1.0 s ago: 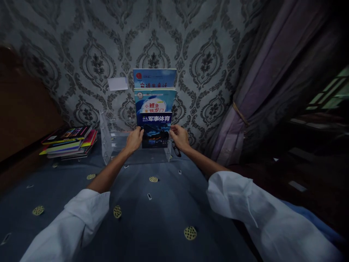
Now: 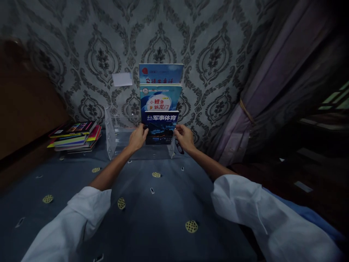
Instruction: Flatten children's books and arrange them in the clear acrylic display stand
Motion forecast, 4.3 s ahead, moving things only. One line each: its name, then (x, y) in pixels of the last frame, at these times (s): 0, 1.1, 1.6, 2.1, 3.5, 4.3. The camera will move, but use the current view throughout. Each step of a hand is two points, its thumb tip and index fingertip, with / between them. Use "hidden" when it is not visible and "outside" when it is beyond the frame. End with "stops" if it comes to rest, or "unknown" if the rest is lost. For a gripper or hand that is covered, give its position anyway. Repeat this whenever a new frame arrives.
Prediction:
magenta and black children's book: (76, 128) (70, 130) (74, 128) (72, 130) (109, 192) (151, 190)
left hand: (147, 129)/(146, 128) (92, 137)/(93, 134) (94, 131)/(89, 130) (85, 135)/(88, 134) (106, 199)/(106, 181) (110, 175)/(108, 166)
right hand: (174, 130)/(173, 128) (156, 154)/(159, 150) (144, 171)/(146, 169) (143, 171)/(144, 171) (142, 179)/(140, 180) (149, 178)/(145, 172)

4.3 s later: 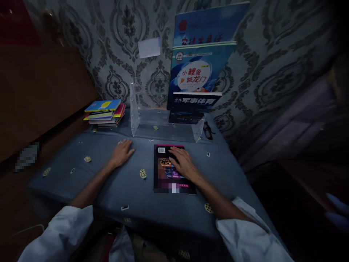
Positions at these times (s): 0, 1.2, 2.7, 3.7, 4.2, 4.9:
magenta and black children's book: (172, 169) (173, 168) (172, 167) (172, 162) stops
left hand: (134, 150)/(132, 142) (165, 154)/(168, 148) (179, 165)/(189, 164) (186, 189)/(195, 186) (183, 183)/(192, 181) (156, 148)/(159, 144)
right hand: (170, 158)/(166, 151) (184, 149)/(179, 144) (184, 148)/(179, 143) (183, 151)/(179, 145) (181, 153)/(176, 147) (180, 154)/(175, 148)

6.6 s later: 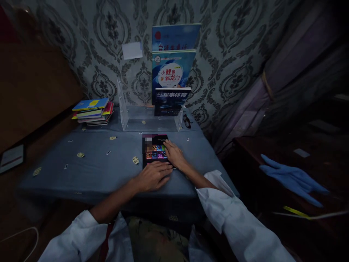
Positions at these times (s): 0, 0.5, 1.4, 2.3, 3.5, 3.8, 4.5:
magenta and black children's book: (158, 151) (157, 153) (157, 154) (158, 153) (156, 153) (156, 153) (158, 169)
left hand: (169, 179)/(174, 172) (145, 146)/(150, 139) (146, 146)/(150, 140) (168, 159)/(172, 150) (152, 151)/(153, 144) (152, 152)/(153, 144) (156, 168)/(159, 159)
right hand: (165, 149)/(161, 143) (154, 150)/(149, 143) (164, 144)/(161, 137) (168, 140)/(163, 135) (168, 171)/(162, 160) (168, 179)/(163, 166) (170, 197)/(160, 191)

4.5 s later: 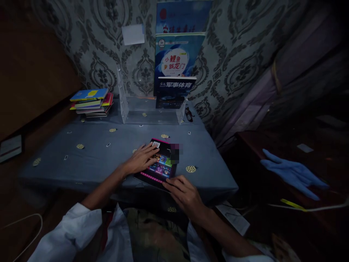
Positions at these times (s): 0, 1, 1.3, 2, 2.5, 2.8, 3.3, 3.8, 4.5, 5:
magenta and black children's book: (159, 162) (158, 145) (153, 131) (161, 148) stops
left hand: (156, 160)/(160, 151) (139, 148)/(147, 143) (137, 125)/(137, 128) (163, 168)/(165, 177) (176, 146)/(178, 140) (177, 144)/(175, 135) (148, 138)/(150, 133) (147, 137)/(150, 134) (149, 139)/(149, 133) (151, 139)/(155, 134)
right hand: (170, 188)/(160, 182) (172, 143)/(170, 143) (170, 140)/(172, 144) (165, 132)/(164, 130) (180, 129)/(176, 126) (176, 132)/(172, 128) (170, 138)/(166, 135) (150, 143)/(146, 139) (158, 167)/(150, 162) (172, 135)/(167, 131)

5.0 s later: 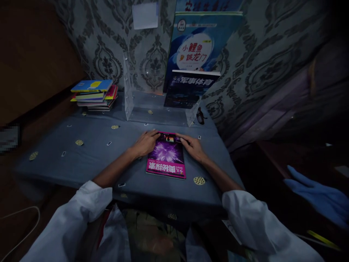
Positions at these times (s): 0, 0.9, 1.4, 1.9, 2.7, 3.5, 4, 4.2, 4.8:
magenta and black children's book: (166, 154) (167, 152) (159, 156) (164, 161) (166, 160) (169, 154) stops
left hand: (155, 141)/(161, 135) (176, 172)/(191, 175) (172, 149)/(166, 142) (162, 143)/(156, 139) (157, 141)/(154, 140) (158, 136)/(159, 134) (173, 138)/(178, 134) (174, 138)/(181, 134) (176, 141)/(182, 138)
right hand: (180, 138)/(173, 133) (179, 139)/(173, 134) (188, 131)/(182, 128) (188, 135)/(183, 135) (189, 140)/(187, 146) (188, 134)/(182, 131) stops

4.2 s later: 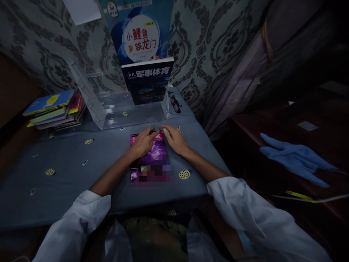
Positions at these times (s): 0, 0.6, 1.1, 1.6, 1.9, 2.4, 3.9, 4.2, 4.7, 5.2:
left hand: (153, 137)/(159, 131) (155, 139)/(161, 135) (161, 156)/(168, 151) (167, 184)/(174, 171) (166, 175)/(172, 164) (140, 142)/(142, 133) (140, 150)/(141, 138) (142, 160)/(144, 145) (151, 148)/(150, 134) (160, 151)/(162, 136)
right hand: (163, 129)/(158, 127) (162, 129)/(156, 128) (161, 130)/(157, 129) (161, 132)/(156, 131) (160, 134)/(155, 132) (160, 136)/(155, 134) (151, 141)/(149, 131) (151, 140)/(149, 131) (155, 130)/(151, 125) (157, 127)/(152, 124)

